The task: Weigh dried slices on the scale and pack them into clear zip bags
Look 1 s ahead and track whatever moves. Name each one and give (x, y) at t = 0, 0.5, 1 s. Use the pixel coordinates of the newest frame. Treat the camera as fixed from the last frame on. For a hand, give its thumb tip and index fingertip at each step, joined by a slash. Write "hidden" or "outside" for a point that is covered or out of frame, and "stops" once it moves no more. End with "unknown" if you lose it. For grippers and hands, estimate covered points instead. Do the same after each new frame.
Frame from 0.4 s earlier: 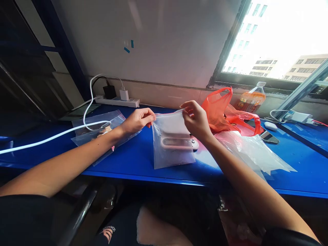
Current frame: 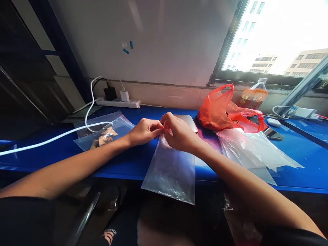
empty clear zip bag: (172, 169) (169, 159) (161, 142)
left hand: (167, 130)/(165, 134) (165, 121)/(163, 124) (158, 109)/(155, 113)
right hand: (167, 131)/(163, 125) (170, 126)/(166, 115) (182, 119)/(177, 110)

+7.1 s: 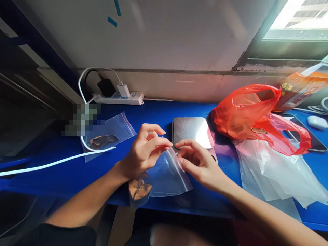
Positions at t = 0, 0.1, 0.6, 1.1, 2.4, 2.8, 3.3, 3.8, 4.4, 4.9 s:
clear zip bag: (161, 178) (164, 178) (160, 184) (155, 195) (159, 191) (206, 133) outside (299, 85) (280, 79) (310, 84)
light brown dried slices: (139, 188) (142, 189) (143, 196) (140, 206) (152, 208) (215, 164) outside (296, 101) hidden hidden
left hand: (164, 146)/(170, 146) (168, 147)/(174, 147) (173, 157)/(176, 158) (173, 167)/(173, 168) (160, 147)/(157, 144) (158, 126)/(159, 120) (152, 127)/(154, 109) (159, 132)/(163, 117) (160, 135)/(164, 121) (154, 126)/(155, 115)
right hand: (178, 158)/(176, 148) (180, 157)/(178, 148) (180, 165)/(185, 154) (176, 170)/(178, 153) (184, 170)/(184, 160) (218, 188)/(217, 158) outside (300, 83)/(302, 79) (318, 58)/(303, 52) outside

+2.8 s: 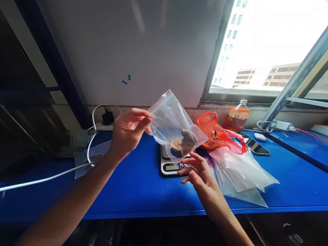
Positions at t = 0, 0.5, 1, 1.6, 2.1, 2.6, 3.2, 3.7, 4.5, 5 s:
clear zip bag: (175, 127) (261, 135) (226, 111) (220, 110) (231, 111) (210, 108) (177, 132) (161, 198) (164, 206) (164, 198)
light brown dried slices: (183, 144) (273, 151) (230, 119) hidden hidden hidden hidden hidden hidden hidden
left hand: (152, 124)/(152, 122) (147, 139)/(149, 128) (152, 146)/(155, 135) (152, 149)/(156, 139) (148, 143)/(149, 136) (160, 151)/(163, 138) (156, 140)/(157, 143) (162, 156)/(155, 161) (168, 162)/(167, 164) (160, 157)/(157, 163)
right hand: (192, 169)/(192, 155) (265, 151)/(280, 144) (225, 110)/(227, 109) (228, 100)/(224, 98) (240, 91)/(244, 90) (249, 107)/(228, 114) (199, 140)/(195, 141) (189, 140)/(186, 136) (171, 163)/(167, 152) (168, 161)/(165, 151)

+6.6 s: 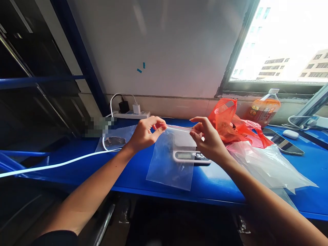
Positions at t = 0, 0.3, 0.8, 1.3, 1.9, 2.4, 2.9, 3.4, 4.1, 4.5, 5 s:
clear zip bag: (172, 157) (165, 152) outside (314, 161) (288, 151) (277, 167) stops
clear zip bag with dark slices: (116, 139) (116, 139) (116, 139) (116, 139) (119, 143) (125, 144) (148, 154) (142, 154) (147, 146) (149, 144) (151, 144)
left hand: (167, 128)/(166, 130) (163, 123)/(162, 125) (144, 130)/(138, 126) (155, 136)/(154, 127) (148, 142)/(150, 135) (146, 144)/(150, 138) (166, 160)/(169, 154) (163, 158)/(163, 156) (154, 158)/(151, 160) (155, 156)/(152, 158) (157, 154)/(153, 157)
right hand: (192, 135)/(191, 123) (192, 133)/(191, 124) outside (303, 150)/(301, 144) (282, 130)/(285, 129) (194, 144)/(190, 144) (166, 174)/(167, 174) (158, 180)/(156, 167) (151, 180)/(157, 169) (151, 181)/(157, 167) (148, 186)/(154, 164)

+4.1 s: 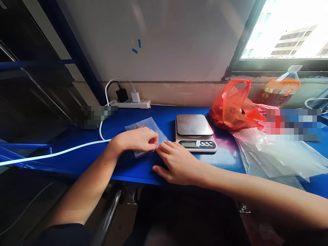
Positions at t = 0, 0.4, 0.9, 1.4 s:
clear zip bag with dark slices: (146, 135) (148, 133) (151, 131) (153, 132)
left hand: (155, 147)/(152, 149) (156, 145)/(153, 147) (158, 143)/(155, 146) (157, 137)/(155, 140)

